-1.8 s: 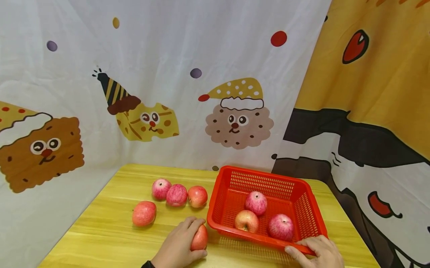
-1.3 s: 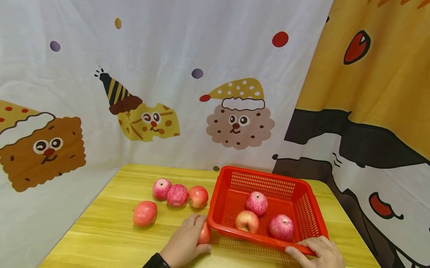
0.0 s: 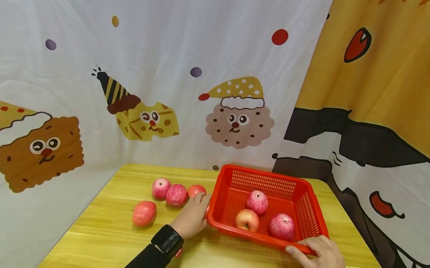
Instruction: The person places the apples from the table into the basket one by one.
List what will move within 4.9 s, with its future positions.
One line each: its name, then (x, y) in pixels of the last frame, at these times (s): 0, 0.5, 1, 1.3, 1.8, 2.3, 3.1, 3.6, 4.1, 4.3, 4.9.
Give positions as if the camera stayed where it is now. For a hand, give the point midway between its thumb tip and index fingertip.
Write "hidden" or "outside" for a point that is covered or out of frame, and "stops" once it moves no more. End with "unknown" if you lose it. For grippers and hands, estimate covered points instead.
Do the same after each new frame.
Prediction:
red apple: hidden (207, 193) (234, 195) stops
red apple: (196, 194) (196, 194) (196, 194) (196, 194) (198, 196) (201, 197) (204, 205) (205, 211) (193, 218) (183, 215) (179, 200)
left hand: (213, 210) (217, 194) (231, 203) (205, 196) (206, 203) (208, 203) (210, 210) (209, 210) (199, 218) (191, 214) (186, 196)

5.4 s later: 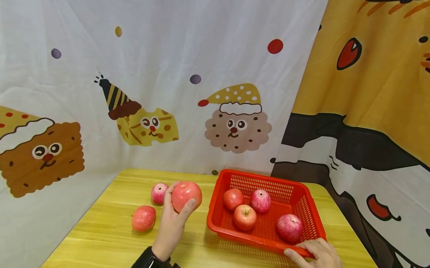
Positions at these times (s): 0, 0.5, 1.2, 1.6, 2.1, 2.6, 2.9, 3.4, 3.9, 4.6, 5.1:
red apple: (187, 197) (211, 207) (224, 213) (235, 219) (232, 214) stops
left hand: (189, 191) (216, 204) (232, 213) (231, 222) (231, 225) (231, 228) (232, 234) (215, 243) (156, 225) (154, 219) (158, 215)

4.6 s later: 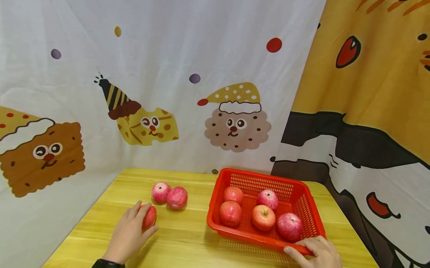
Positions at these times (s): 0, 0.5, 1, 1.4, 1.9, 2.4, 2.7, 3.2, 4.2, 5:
red apple: (146, 217) (147, 212) (147, 212) (147, 212) (147, 212) (144, 216) (139, 219) (171, 202) (230, 212) (229, 218)
left hand: (155, 218) (159, 214) (158, 214) (157, 214) (155, 214) (149, 217) (143, 220) (176, 204) (238, 215) (213, 194)

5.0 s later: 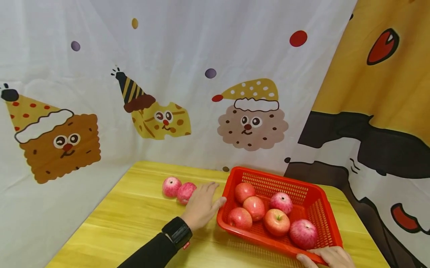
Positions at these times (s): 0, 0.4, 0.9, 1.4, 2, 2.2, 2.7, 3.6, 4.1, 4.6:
striped pink apple: (187, 194) (190, 193) (194, 206) (206, 187) (243, 196) (244, 196) (242, 207) stops
pink apple with pale top: (171, 187) (171, 187) (171, 187) (171, 187) (171, 187) (171, 187) (171, 187) (174, 187) (190, 179) hidden
left hand: (224, 193) (200, 191) (198, 208) (215, 188) (251, 197) (248, 196) (238, 198) (181, 187) (196, 177) unknown

